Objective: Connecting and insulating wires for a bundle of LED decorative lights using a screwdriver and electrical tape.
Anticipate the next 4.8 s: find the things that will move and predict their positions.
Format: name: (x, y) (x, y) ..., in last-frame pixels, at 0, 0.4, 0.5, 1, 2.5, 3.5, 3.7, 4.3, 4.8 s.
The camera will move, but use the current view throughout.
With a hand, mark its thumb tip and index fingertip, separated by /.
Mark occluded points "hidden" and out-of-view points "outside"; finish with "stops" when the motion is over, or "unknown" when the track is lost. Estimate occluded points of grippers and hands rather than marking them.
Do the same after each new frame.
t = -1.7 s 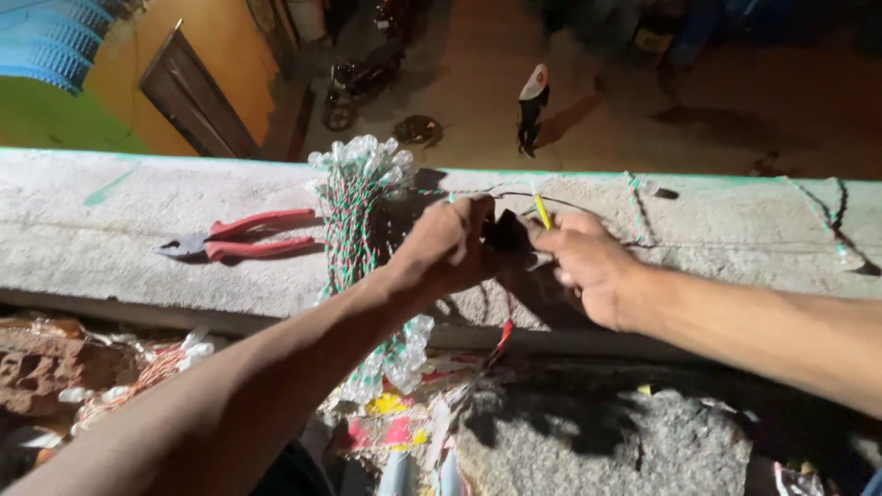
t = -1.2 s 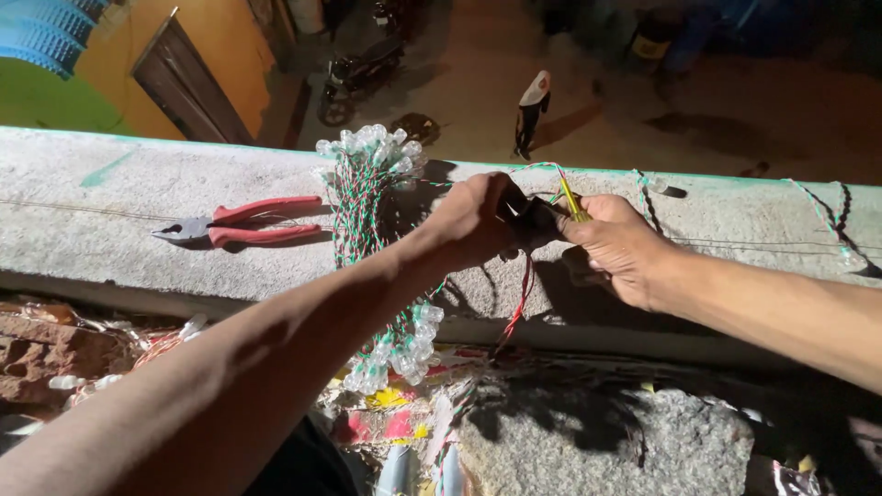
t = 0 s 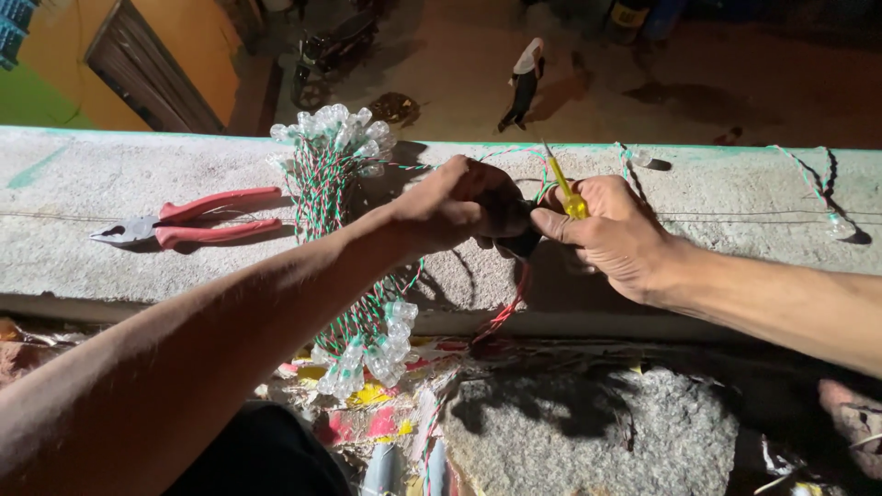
yellow screwdriver: (566, 190) (553, 197) (560, 199) (545, 201) (552, 226) (530, 199) (527, 191) (519, 116) (541, 195)
black and white plug connector with wires: (518, 230) (507, 232) (516, 231) (505, 233) (492, 220) (506, 202) (506, 193) (507, 221) (499, 224)
left hand: (505, 223)/(519, 215) (498, 226)/(506, 221) (513, 225)/(510, 221) (505, 231)/(508, 214) (492, 221)/(487, 208) (503, 177)/(513, 193) (504, 175)/(508, 181) (507, 203)/(516, 220) (503, 211)/(507, 206)
right hand: (534, 225)/(551, 225) (525, 228)/(547, 229) (526, 225)/(536, 229) (520, 219)/(523, 232) (548, 237)/(538, 215) (543, 221)/(534, 188) (558, 239)/(552, 211) (546, 113)/(556, 175) (522, 217)/(533, 221)

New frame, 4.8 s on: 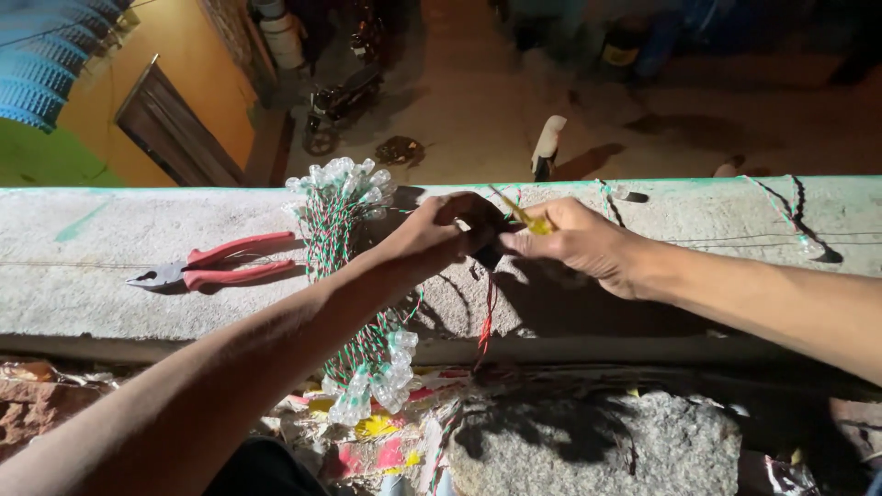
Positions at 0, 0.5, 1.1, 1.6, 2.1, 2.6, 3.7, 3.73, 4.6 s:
yellow screwdriver: (526, 218) (533, 217) (567, 167) (592, 149) (568, 180) (536, 199) (556, 221) (555, 222) hidden
black and white plug connector with wires: (489, 245) (509, 256) (549, 217) (567, 199) (544, 214) (524, 236) (492, 237) (492, 238) (501, 225)
left hand: (491, 234)/(496, 229) (507, 240)/(526, 206) (558, 158)/(552, 217) (555, 136)/(548, 185) (547, 160)/(543, 199) (525, 212)/(526, 229) (503, 225)/(488, 227) (503, 226)/(488, 226) (514, 202)/(493, 200)
right hand: (509, 239)/(521, 241) (518, 245)/(512, 238) (561, 202)/(578, 199) (576, 181)/(595, 186) (568, 197)/(577, 203) (538, 210)/(530, 222) (530, 224)/(543, 219) (530, 224)/(543, 221) (526, 219)/(531, 232)

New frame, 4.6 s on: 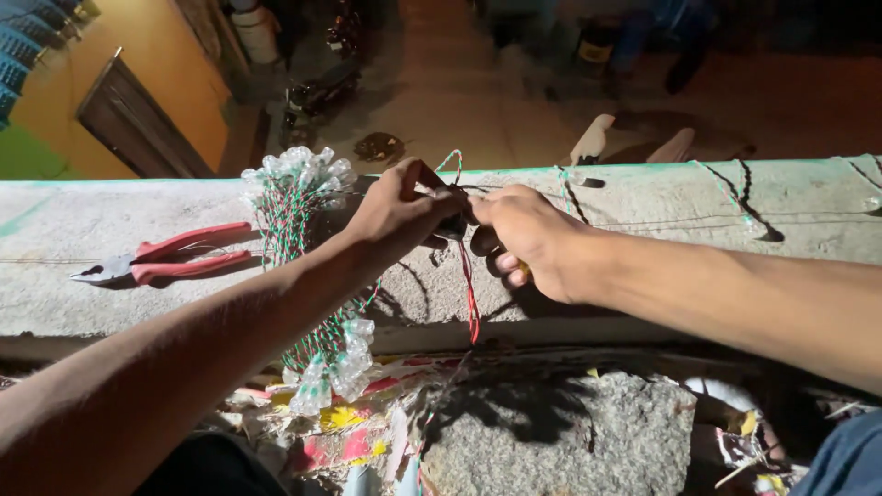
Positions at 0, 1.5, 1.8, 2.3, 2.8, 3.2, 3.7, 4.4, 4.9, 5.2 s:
yellow screwdriver: hidden hidden hidden hidden hidden (542, 221) (555, 250) (572, 288) (561, 269) (573, 286)
black and white plug connector with wires: (452, 220) (471, 199) (481, 201) (516, 206) (548, 211) (529, 227) (540, 235) (553, 300) (547, 259) (533, 237)
left hand: (462, 197)/(445, 195) (459, 153)/(485, 197) (484, 120)/(494, 180) (513, 145)/(514, 187) (514, 169)/(529, 190) (490, 183)/(516, 191) (501, 185)/(524, 246) (560, 235)/(554, 267) (542, 210)/(539, 269) (497, 191)/(523, 254)
right hand: (476, 214)/(482, 226) (500, 176)/(493, 200) (504, 196)/(509, 206) (532, 187)/(531, 189) (567, 200)/(576, 194) (564, 231)/(585, 231) (563, 241)/(581, 257) (577, 258)/(629, 288) (561, 258)/(626, 276) (545, 241)/(576, 268)

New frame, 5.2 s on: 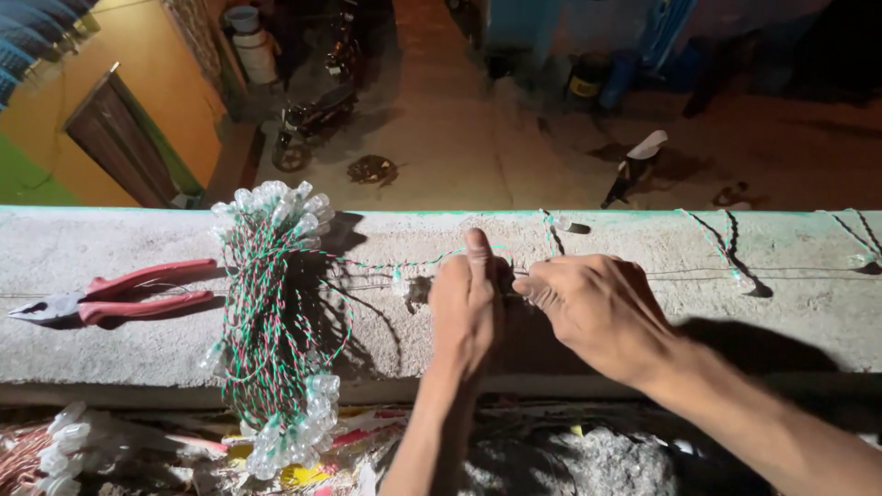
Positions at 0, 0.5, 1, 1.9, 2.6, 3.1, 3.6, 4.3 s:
yellow screwdriver: (543, 334) (560, 362) (576, 388) (563, 324) (549, 296) (553, 310) (524, 332) (521, 320)
black and white plug connector with wires: (504, 281) (539, 334) (549, 347) (513, 308) (503, 293) (499, 291) (476, 291) (480, 277)
left hand: (468, 232)/(495, 296) (525, 269)/(504, 332) (547, 290)/(519, 344) (469, 242)/(523, 290) (495, 309)/(506, 269) (480, 301)/(491, 262) (455, 264)/(468, 256) (469, 259)/(481, 236)
right hand: (515, 288)/(547, 315) (549, 333)/(598, 362) (582, 377)/(615, 407) (536, 349)/(547, 309) (516, 320)/(507, 304) (502, 306)/(512, 313) (475, 306)/(488, 281) (499, 284)/(514, 306)

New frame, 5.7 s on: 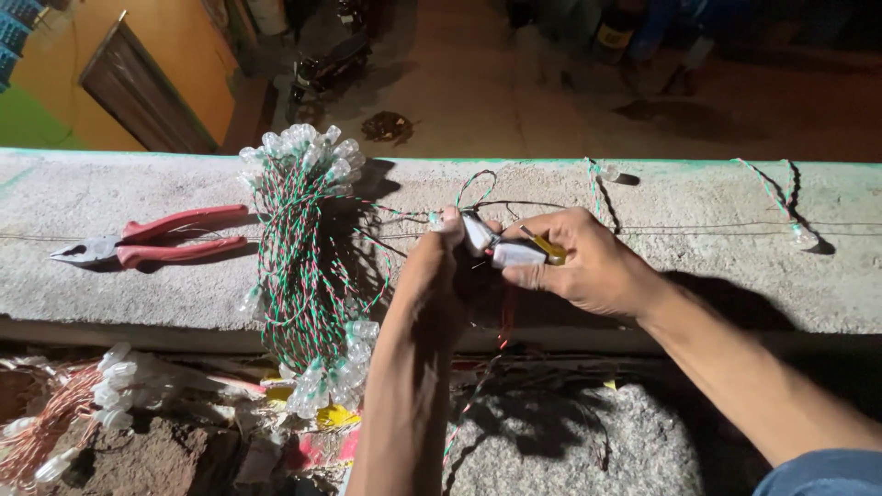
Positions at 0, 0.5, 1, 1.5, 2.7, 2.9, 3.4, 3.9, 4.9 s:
yellow screwdriver: (546, 245) (590, 225) (596, 216) (623, 207) (606, 229) (596, 225) (590, 210) (588, 225) (586, 186)
black and white plug connector with wires: (498, 245) (528, 232) (530, 245) (539, 212) (550, 248) (544, 256) (555, 266) (553, 279) (560, 266)
left hand: (452, 212)/(487, 227) (476, 191)/(505, 230) (494, 211)/(513, 250) (508, 190)/(517, 216) (532, 232)/(519, 235) (527, 240)/(512, 244) (539, 239)/(524, 241) (537, 252)/(510, 190) (541, 246)/(532, 233)
right hand: (503, 279)/(499, 266) (532, 254)/(530, 244) (555, 270)/(538, 247) (554, 237)/(563, 228) (565, 238)/(553, 210) (557, 242)/(543, 219) (552, 242)/(553, 239) (544, 251)/(534, 229) (550, 224)/(552, 192)

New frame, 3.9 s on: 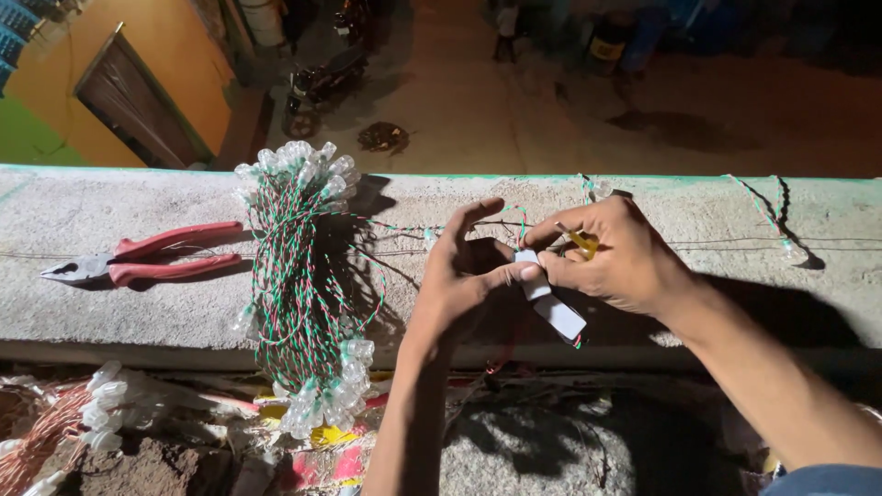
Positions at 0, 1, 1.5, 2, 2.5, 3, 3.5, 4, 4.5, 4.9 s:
yellow screwdriver: (580, 241) (578, 202) (569, 202) (578, 227) (587, 210) (581, 220) (577, 217) (587, 222) (586, 237) (585, 228)
black and white plug connector with wires: (546, 293) (553, 281) (525, 248) (534, 244) (538, 239) (536, 244) (534, 241) (536, 249) (541, 257) (548, 272)
left hand: (530, 267)/(504, 205) (534, 261)/(526, 248) (508, 234)/(507, 231) (513, 237)/(506, 212) (509, 235)/(506, 232) (523, 242)/(515, 237) (527, 251)/(512, 252) (525, 245)/(513, 242) (525, 260)/(509, 246) (519, 252)/(513, 235)
right hand: (537, 267)/(527, 244) (542, 239)/(545, 207) (537, 218)/(534, 206) (540, 261)/(536, 246) (550, 253)/(557, 246) (546, 248)/(538, 249) (537, 249)/(554, 246) (539, 254)/(552, 238) (535, 274)/(523, 239) (534, 257)/(538, 243)

